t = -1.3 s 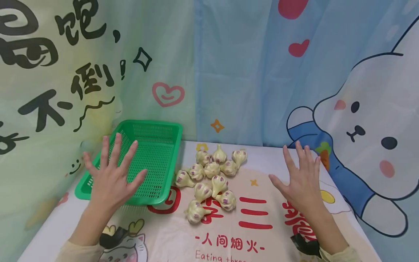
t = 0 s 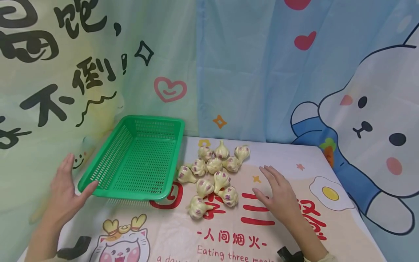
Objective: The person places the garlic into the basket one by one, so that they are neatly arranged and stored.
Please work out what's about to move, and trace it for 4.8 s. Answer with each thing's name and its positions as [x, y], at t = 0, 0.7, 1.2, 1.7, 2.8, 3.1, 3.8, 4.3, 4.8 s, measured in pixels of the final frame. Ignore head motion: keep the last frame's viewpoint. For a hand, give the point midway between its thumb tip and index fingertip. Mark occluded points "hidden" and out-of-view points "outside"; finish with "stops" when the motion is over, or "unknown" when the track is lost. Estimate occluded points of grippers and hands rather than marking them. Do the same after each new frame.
left hand: [95, 167] [97, 175] [104, 175] [108, 173] [106, 169] stops
right hand: [260, 178] [242, 189] [235, 192] [231, 194] [233, 193] [235, 194] [239, 196] [236, 196] [236, 192]

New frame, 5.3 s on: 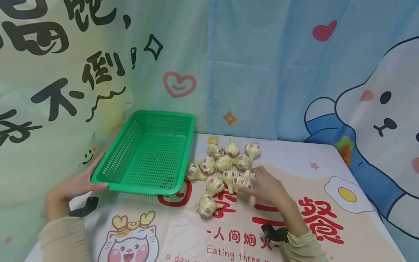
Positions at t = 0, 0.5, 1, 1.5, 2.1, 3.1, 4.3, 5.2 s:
white garlic bulb with purple streaks: [243, 183] [243, 178] [243, 173] [241, 168] [237, 167] [228, 170] [215, 169] [207, 160]
right hand: [249, 178] [248, 173] [248, 170] [248, 165] [244, 163] [236, 167] [223, 166] [215, 156]

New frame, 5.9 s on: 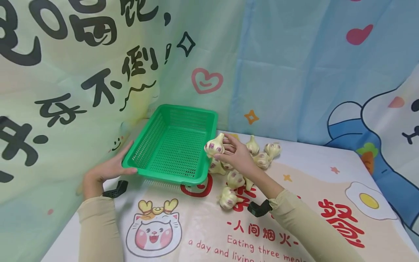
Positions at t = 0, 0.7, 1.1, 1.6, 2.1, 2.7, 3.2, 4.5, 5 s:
white garlic bulb with purple streaks: [215, 146] [194, 133] [187, 129] [182, 126] [179, 129] [180, 141] [179, 147] stops
right hand: [224, 142] [204, 129] [197, 124] [192, 122] [187, 125] [185, 137] [184, 142] [178, 135] [200, 125]

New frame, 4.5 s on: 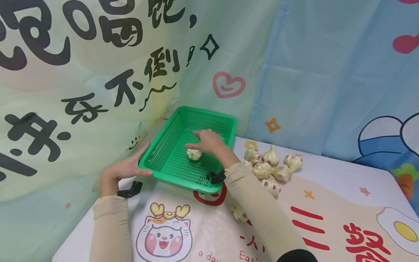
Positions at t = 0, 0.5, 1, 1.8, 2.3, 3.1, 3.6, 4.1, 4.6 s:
right hand: [195, 139] [219, 132] [252, 153] [266, 177] [269, 183] [266, 189] stops

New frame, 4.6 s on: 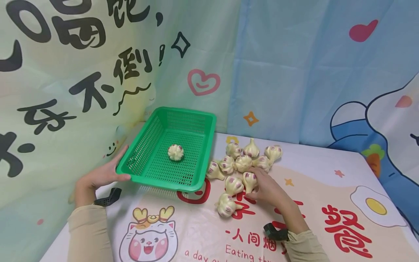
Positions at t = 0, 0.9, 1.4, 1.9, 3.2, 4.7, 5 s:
white garlic bulb with purple streaks: [249, 180] [251, 178] [253, 175] [254, 173] [248, 172] [237, 178] [236, 177]
right hand: [250, 181] [251, 179] [254, 176] [254, 174] [248, 173] [237, 179] [236, 179]

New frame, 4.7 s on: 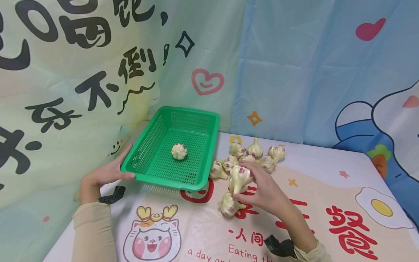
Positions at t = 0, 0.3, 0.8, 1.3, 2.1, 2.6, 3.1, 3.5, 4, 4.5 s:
white garlic bulb with purple streaks: [240, 178] [239, 177] [238, 178] [236, 178] [224, 170] [215, 165] [211, 154] [202, 144] [192, 138] [181, 131]
right hand: [241, 179] [239, 178] [238, 179] [236, 179] [224, 171] [216, 165] [211, 155] [204, 145] [193, 139] [183, 133]

